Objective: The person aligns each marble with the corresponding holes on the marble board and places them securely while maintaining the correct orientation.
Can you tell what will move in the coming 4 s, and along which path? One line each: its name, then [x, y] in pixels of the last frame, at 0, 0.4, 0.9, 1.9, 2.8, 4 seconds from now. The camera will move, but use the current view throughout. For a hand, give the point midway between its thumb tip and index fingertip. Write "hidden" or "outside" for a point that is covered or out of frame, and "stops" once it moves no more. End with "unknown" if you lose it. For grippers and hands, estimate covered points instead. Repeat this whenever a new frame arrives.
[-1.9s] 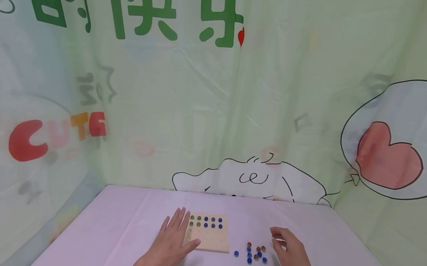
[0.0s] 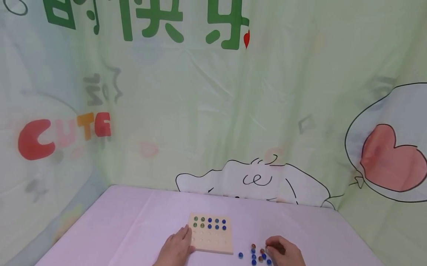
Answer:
amber glass marble: [268, 249] [261, 240] [246, 235] [209, 232] [194, 231] [194, 231]
right hand: [276, 246] [271, 238] [257, 233] [219, 228] [206, 228] [213, 223]

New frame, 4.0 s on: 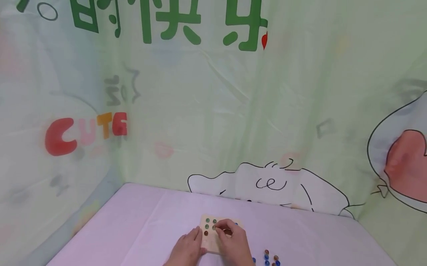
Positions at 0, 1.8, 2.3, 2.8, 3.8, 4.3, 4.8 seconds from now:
blue glass marble: [278, 264] [278, 264] [278, 264] outside hidden [272, 248] [258, 238]
right hand: [225, 226] [301, 253] unknown

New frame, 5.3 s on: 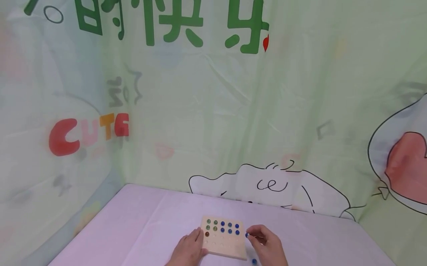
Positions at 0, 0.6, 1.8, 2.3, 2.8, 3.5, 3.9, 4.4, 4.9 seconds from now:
blue glass marble: [247, 235] [229, 233] [214, 235] stops
right hand: [258, 233] [240, 231] [225, 233] [224, 233] [226, 233] [239, 228] [246, 229] [258, 232] [272, 239]

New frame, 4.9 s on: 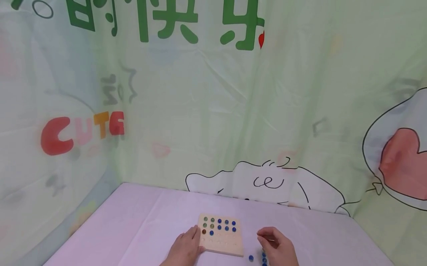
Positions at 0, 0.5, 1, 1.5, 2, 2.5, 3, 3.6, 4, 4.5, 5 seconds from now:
dark blue glass marble: [275, 260] [275, 260] [275, 260] [275, 260] hidden hidden hidden [278, 257] [278, 253] [273, 248] [264, 243]
right hand: [268, 236] [278, 243] [282, 249] [282, 253] [283, 255] [284, 256] [286, 256] [287, 255] [287, 251] [282, 246] [273, 241]

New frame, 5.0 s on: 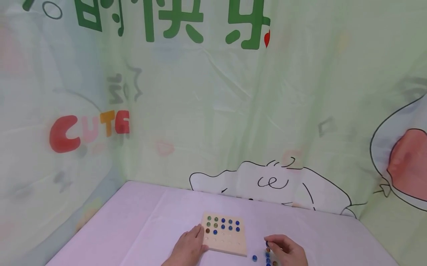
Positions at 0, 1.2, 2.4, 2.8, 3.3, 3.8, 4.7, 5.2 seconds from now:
dark blue glass marble: [268, 243] [238, 231] [222, 233] stops
right hand: [277, 241] [248, 227] [231, 230] [231, 231] [233, 230] [244, 226] [281, 238] [286, 247]

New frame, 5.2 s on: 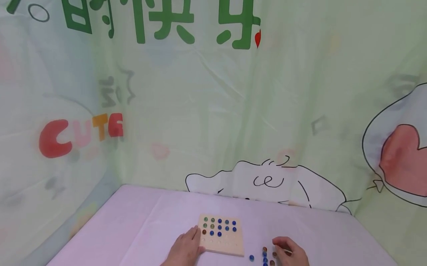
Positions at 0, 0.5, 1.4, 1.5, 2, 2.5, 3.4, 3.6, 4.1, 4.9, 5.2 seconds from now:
amber glass marble: [274, 254] [274, 254] [274, 252] [274, 252] [275, 252] [275, 251] [264, 241] [260, 240] [245, 236] [231, 235] [227, 235]
right hand: [283, 245] [281, 248] [282, 251] [281, 251] [283, 251] [284, 250] [273, 239] [269, 238] [255, 233] [241, 232] [238, 232]

